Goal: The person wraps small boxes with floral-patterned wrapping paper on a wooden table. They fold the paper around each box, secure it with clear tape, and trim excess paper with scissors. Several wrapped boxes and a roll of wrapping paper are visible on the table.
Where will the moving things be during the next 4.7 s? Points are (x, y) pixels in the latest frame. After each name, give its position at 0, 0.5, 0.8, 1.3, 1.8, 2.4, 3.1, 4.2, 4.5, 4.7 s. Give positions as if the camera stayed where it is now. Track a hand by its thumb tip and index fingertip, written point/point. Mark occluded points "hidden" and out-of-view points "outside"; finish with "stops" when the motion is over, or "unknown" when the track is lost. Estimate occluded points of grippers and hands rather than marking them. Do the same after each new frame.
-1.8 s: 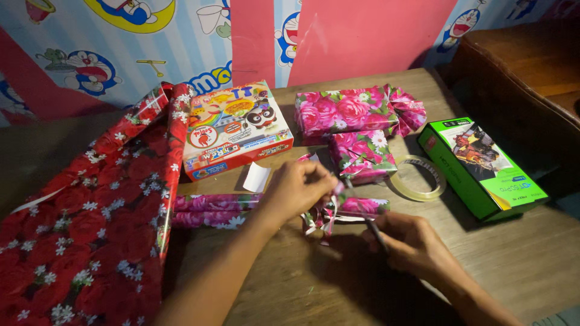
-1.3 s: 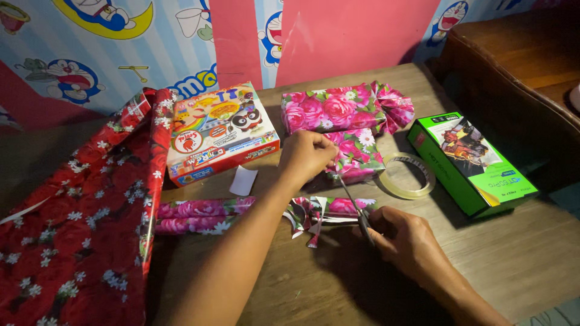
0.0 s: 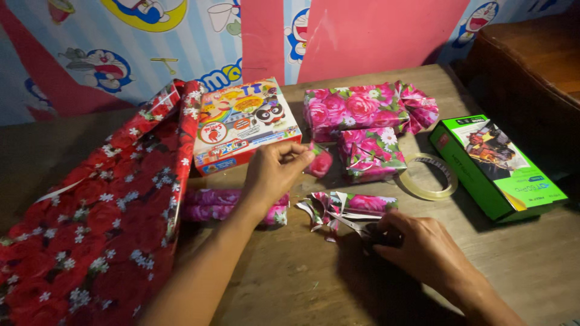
small pink floral paper piece: (319, 162) (330, 181) (337, 186) (338, 194) (338, 196) (340, 199) (341, 205) (337, 197) (324, 180) (315, 176)
left hand: (311, 156)/(308, 155) (315, 182)/(319, 189) (329, 199)/(324, 197) (334, 201)/(327, 201) (334, 200)/(319, 189) (337, 206)/(324, 191) (320, 191)/(334, 199) (336, 207)/(333, 207) (321, 190)/(318, 192) (315, 185)/(311, 186)
right hand: (375, 248)/(380, 227) (368, 252)/(370, 237) (362, 203)/(352, 176) (357, 205)/(355, 207) (356, 206)/(353, 210) (355, 210)/(352, 211) (356, 212)/(357, 206) (363, 215)/(361, 207) (373, 259)/(372, 233) (381, 255)/(383, 242)

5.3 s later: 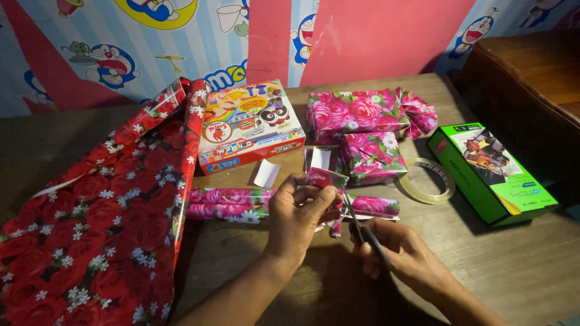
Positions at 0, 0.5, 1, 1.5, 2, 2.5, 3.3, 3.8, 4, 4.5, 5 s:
black-handled scissors: (360, 231) (359, 229) (358, 229) (358, 229) (359, 231) (359, 231) (358, 232) (358, 234) (358, 233) (355, 245) (357, 243)
small pink floral paper piece: (327, 180) (330, 183) (331, 183) (331, 181) (333, 185) (332, 185) (334, 190) (338, 193) (336, 194) (323, 206) (323, 208)
left hand: (330, 189)/(322, 184) (334, 193)/(325, 186) (335, 193)/(326, 187) (334, 191)/(327, 185) (336, 196)/(328, 188) (335, 195)/(325, 180) (335, 201)/(321, 174) (334, 198)/(319, 170) (332, 199)/(319, 171) (320, 217)/(319, 185) (323, 215)/(319, 182)
right hand: (364, 247)/(358, 246) (356, 244)/(358, 244) (358, 243)/(356, 244) (361, 243)/(357, 245) (361, 246)/(358, 247) (361, 245)/(361, 249) (361, 248)/(360, 253) (362, 249)/(361, 253) (363, 250)/(364, 257) (365, 264)/(363, 266) (366, 263)/(364, 265)

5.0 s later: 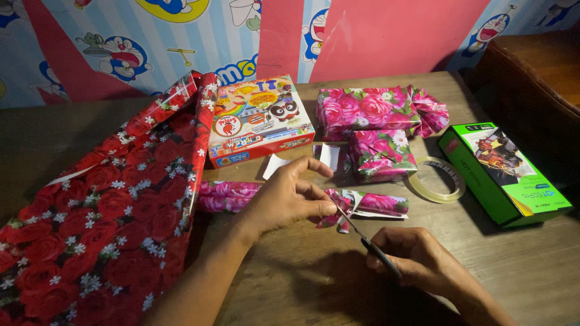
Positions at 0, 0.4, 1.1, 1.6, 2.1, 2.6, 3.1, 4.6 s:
black-handled scissors: (365, 240) (366, 241) (370, 234) (370, 237) (376, 234) (377, 238) stops
small pink floral paper piece: (333, 204) (335, 204) (357, 202) (354, 207) (342, 203) hidden hidden hidden
small pink floral paper piece: (329, 157) (329, 157) (329, 157) (329, 157) (329, 157) (334, 158) (339, 160) (325, 207)
left hand: (332, 211)/(329, 178) (333, 205)/(328, 178) (349, 202)/(339, 184) (346, 207)/(338, 187) (344, 198)/(339, 186) (381, 147)/(378, 144) (339, 154)/(338, 152) (322, 208)/(319, 192)
right hand: (374, 260)/(372, 262) (373, 258)/(369, 259) (373, 253)/(375, 258) (374, 259)/(375, 262) (380, 254)/(380, 258) (387, 257)/(389, 239) (381, 256)/(388, 241) (382, 256)/(395, 236)

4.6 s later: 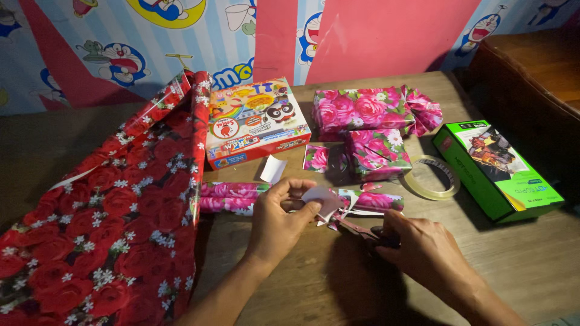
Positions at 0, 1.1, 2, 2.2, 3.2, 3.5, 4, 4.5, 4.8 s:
black-handled scissors: (370, 235) (366, 251) stops
small pink floral paper piece: (321, 201) (330, 217) (336, 211) (338, 212) stops
left hand: (318, 203)/(315, 188) (326, 216)/(331, 211) (334, 217)/(333, 211) (335, 216)/(333, 212) (335, 214)/(331, 213) (335, 213)/(332, 214) (338, 218)/(333, 219) (339, 224)/(340, 220) (325, 211)/(335, 220)
right hand: (377, 249)/(389, 229) (348, 227)/(343, 211) (355, 221)/(348, 218) (353, 224)/(347, 221) (353, 224)/(347, 223) (351, 224)/(346, 225) (348, 228)/(345, 226) (351, 228)/(343, 212) (350, 229)/(347, 214)

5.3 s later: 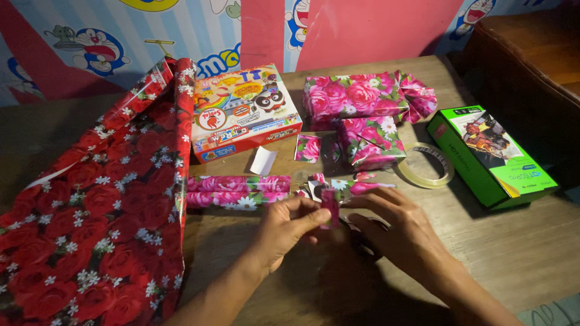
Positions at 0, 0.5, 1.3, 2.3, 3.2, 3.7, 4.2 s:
black-handled scissors: (362, 238) (361, 223) (340, 232) stops
small pink floral paper piece: (330, 207) (309, 184) (303, 185) (305, 187) (311, 184) stops
left hand: (324, 213)/(324, 213) (305, 193)/(305, 195) (309, 195)/(304, 189) (313, 197)/(309, 190) (315, 198)/(309, 190) (312, 195)/(306, 187) (311, 191)/(304, 181)
right hand: (353, 221)/(350, 204) (375, 241)/(377, 227) (336, 249)/(337, 235) (336, 243)/(346, 228) (342, 244)/(341, 240) (343, 250)/(341, 246) (345, 249)/(344, 248)

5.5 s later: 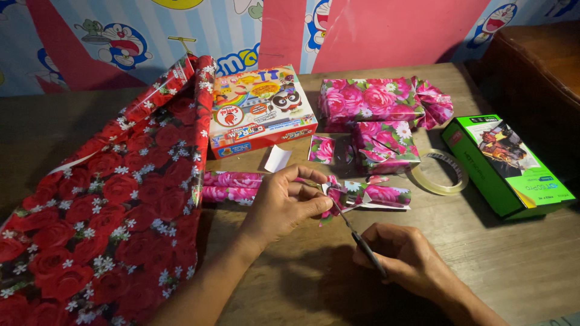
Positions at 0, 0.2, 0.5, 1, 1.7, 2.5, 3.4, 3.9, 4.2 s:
black-handled scissors: (356, 235) (356, 236) (356, 236) (357, 235) (356, 232) (392, 235) (391, 244) stops
small pink floral paper piece: (333, 197) (333, 198) (334, 199) (343, 202) (349, 205) (355, 211) (396, 234) (404, 219) (401, 205)
left hand: (329, 202)/(325, 182) (329, 203)/(323, 182) (331, 204)/(327, 186) (334, 201)/(329, 190) (341, 204)/(330, 193) (350, 208)/(347, 200) (395, 245)/(393, 235) (403, 230)/(403, 219) (400, 211)/(397, 203)
right hand: (362, 255)/(361, 255) (361, 257)/(363, 258) (361, 256)/(361, 257) (364, 255)/(365, 259) (358, 247)/(359, 257) (410, 263)/(416, 247) (413, 247)/(406, 225) (417, 228)/(408, 211) (414, 213)/(404, 201)

